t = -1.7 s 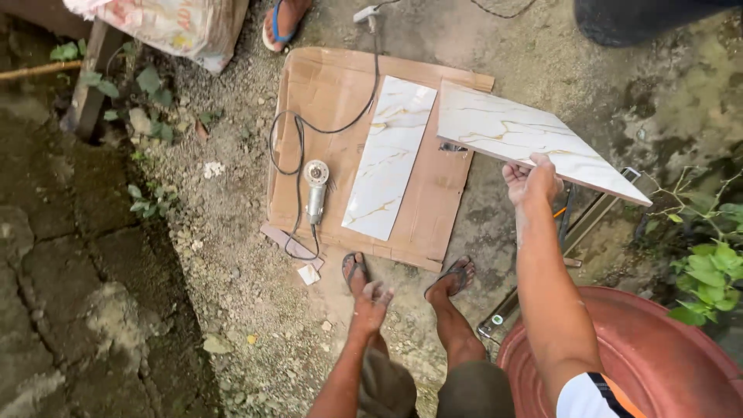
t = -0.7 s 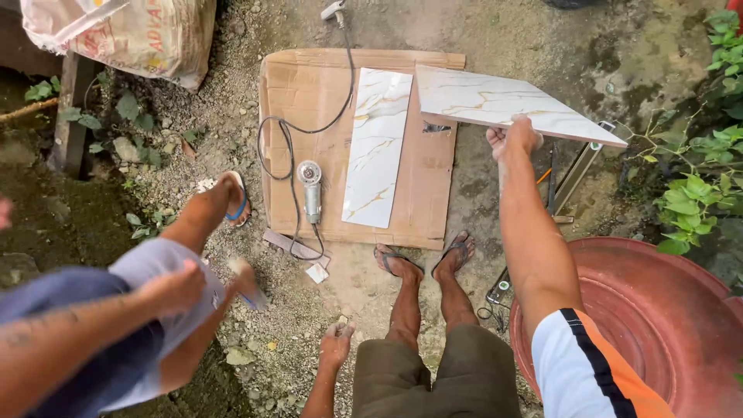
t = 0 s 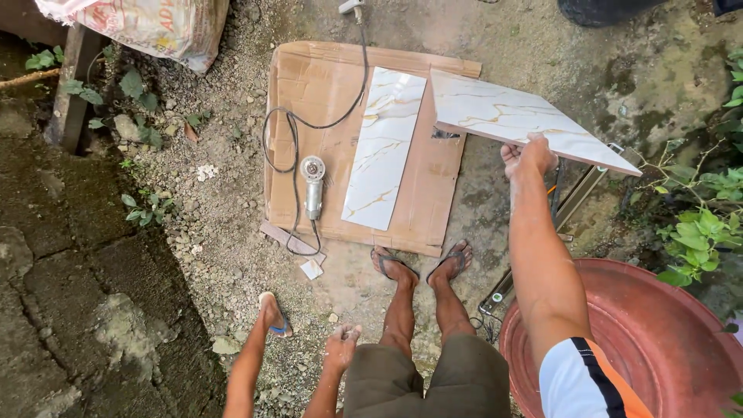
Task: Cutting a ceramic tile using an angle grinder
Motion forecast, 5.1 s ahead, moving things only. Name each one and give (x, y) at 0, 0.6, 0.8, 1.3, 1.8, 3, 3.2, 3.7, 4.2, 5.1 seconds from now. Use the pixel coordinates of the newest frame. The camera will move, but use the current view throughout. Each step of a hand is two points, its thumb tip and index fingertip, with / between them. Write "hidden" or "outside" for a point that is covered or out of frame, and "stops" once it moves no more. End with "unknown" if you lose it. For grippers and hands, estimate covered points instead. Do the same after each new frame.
large white marble-patterned tile with gold veins: (520, 120) (521, 120) (518, 120) (511, 127) (493, 140) (454, 191) (461, 187) (465, 181) (425, 243) (425, 243)
silver corded angle grinder: (313, 186) (313, 186) (313, 186) (313, 186) (313, 186) (313, 186) (313, 186) (313, 186) (317, 191) (382, 206)
left hand: (359, 326)/(353, 328) (363, 325)/(358, 327) (363, 323)/(358, 324) (363, 323)/(360, 323) (369, 309)/(363, 307) (395, 222)/(394, 216) (405, 223)/(404, 220) (395, 225)/(392, 218) (324, 201)/(310, 200) (381, 220)/(386, 211)
right hand: (528, 140)/(535, 145) (526, 140)/(530, 145) (525, 144)/(532, 153) (519, 155)/(522, 158) (509, 175)/(509, 185) (445, 227)/(443, 228) (454, 227)/(452, 227) (455, 227)/(452, 237) (409, 271)/(415, 274) (364, 235)/(374, 229)

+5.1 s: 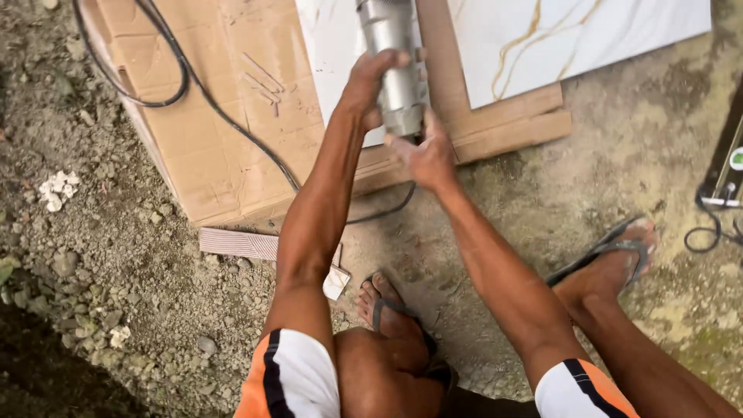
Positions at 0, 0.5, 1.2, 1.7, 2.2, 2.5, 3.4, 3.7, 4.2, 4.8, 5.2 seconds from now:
silver corded angle grinder: (392, 46) (437, 53) (410, 85) (440, 86) (437, 92) (439, 89) (442, 90) (441, 90) (441, 92) (442, 95) (441, 98)
left hand: (407, 62)/(409, 49) (461, 51)/(461, 51) (452, 86)/(434, 82) (476, 94)/(458, 93) (482, 98)/(462, 92) (482, 97)/(468, 97) (485, 101)/(471, 106) (487, 104)/(469, 108) (482, 104)/(465, 107) (487, 110)/(471, 112) (487, 114)/(467, 117)
right hand: (383, 140)/(401, 117) (461, 141)/(465, 144) (440, 158)/(438, 160) (445, 156)/(475, 125) (441, 152)/(475, 128) (439, 150)/(475, 125) (439, 152)/(473, 128) (437, 154)/(473, 129) (439, 154)/(473, 130) (438, 158)/(473, 134) (440, 162)/(471, 141)

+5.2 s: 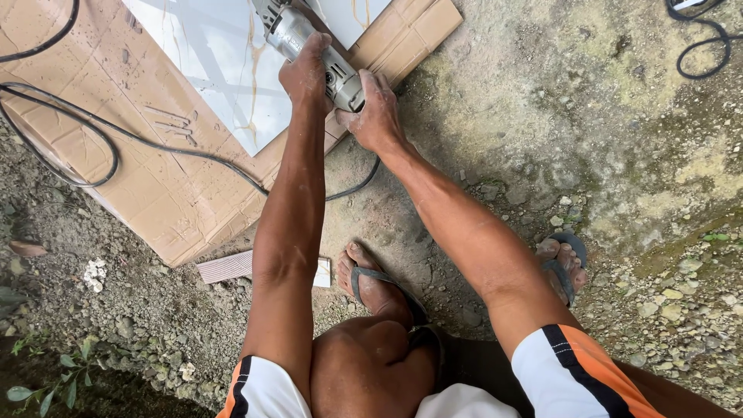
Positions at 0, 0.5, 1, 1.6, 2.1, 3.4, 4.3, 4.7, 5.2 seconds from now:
silver corded angle grinder: (306, 49) (310, 53) (312, 56) (315, 57) (319, 59) (323, 73) (322, 68) stops
left hand: (327, 41)/(321, 55) (329, 44)/(323, 57) (331, 49)/(326, 56) (336, 52)/(330, 60) (340, 58)/(331, 62) (348, 69)/(329, 77) (344, 67)/(327, 76) stops
right hand: (339, 112)/(356, 75) (341, 114)/(358, 78) (344, 117)/(361, 77) (347, 119)/(364, 84) (349, 122)/(368, 87) (354, 138)/(374, 103) (353, 135)/(373, 97) stops

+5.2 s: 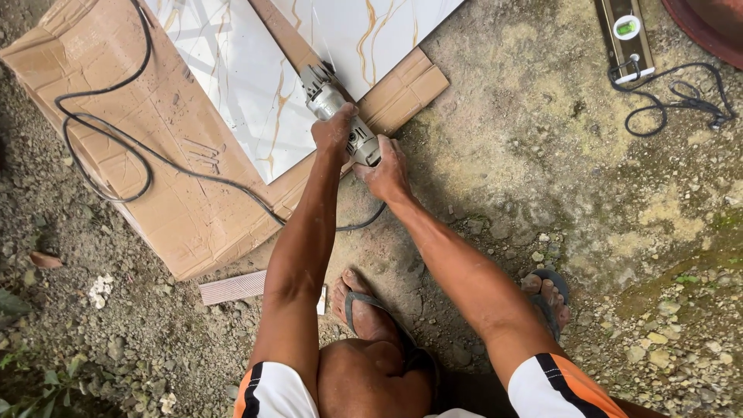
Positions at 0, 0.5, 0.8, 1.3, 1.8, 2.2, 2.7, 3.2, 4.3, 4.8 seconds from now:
silver corded angle grinder: (337, 111) (341, 114) (342, 114) (342, 115) (342, 117) (342, 118) (344, 122) (347, 123) stops
left hand: (353, 113)/(339, 120) (353, 111)/(340, 118) (356, 113)/(341, 117) (358, 113)/(350, 116) (359, 115)/(349, 117) (360, 117)/(351, 120) (361, 119)/(352, 121) (364, 122)/(356, 124) (368, 126)/(359, 128) (367, 125)/(348, 127)
right hand: (356, 167)/(377, 138) (359, 168)/(378, 141) (364, 170)/(385, 134) (362, 170)/(383, 138) (363, 173)/(385, 140) (362, 172)/(384, 142) (365, 176)/(387, 143) (367, 178)/(388, 145) stops

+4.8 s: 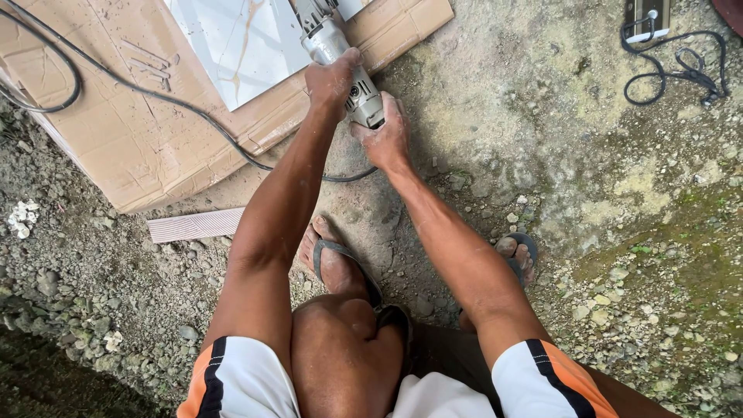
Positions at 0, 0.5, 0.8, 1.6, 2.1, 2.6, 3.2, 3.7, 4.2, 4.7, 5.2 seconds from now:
silver corded angle grinder: (336, 56) (336, 56) (336, 58) (277, 47) (265, 39) (227, 32) (185, 48) (182, 39) (130, 62) (151, 44) (139, 40)
left hand: (357, 58)/(332, 58) (357, 57)/(327, 54) (357, 59)/(347, 63) (304, 47)/(286, 54) (277, 21)/(275, 29) (235, 24)/(235, 26) (200, 42)/(203, 43) (198, 37)/(198, 49) (163, 58)/(155, 68) (176, 47)/(155, 61) (162, 36)/(144, 55)
right hand: (351, 125)/(381, 90) (354, 127)/(382, 92) (354, 129)/(382, 94) (313, 120)/(332, 79) (332, 116)/(334, 96) (306, 108)/(311, 102) (248, 108)/(260, 94) (221, 110)/(241, 89) (189, 132)/(208, 88) (237, 184)/(235, 177) (258, 192)/(257, 189)

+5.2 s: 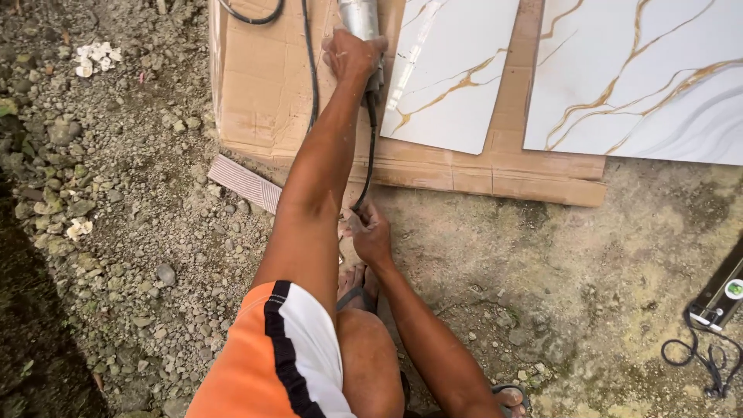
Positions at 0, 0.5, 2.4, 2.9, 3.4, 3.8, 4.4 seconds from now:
silver corded angle grinder: (362, 29) (368, 30) (353, 75) hidden hidden hidden hidden
left hand: (384, 43)/(352, 39) (386, 38)/(341, 27) (345, 45)/(334, 50) unknown
right hand: (352, 214)/(352, 211) (354, 234)/(350, 222) (429, 278)/(426, 261) (480, 360)/(477, 347) (424, 352)/(422, 342) (424, 369)/(420, 357) (603, 228)/(597, 224)

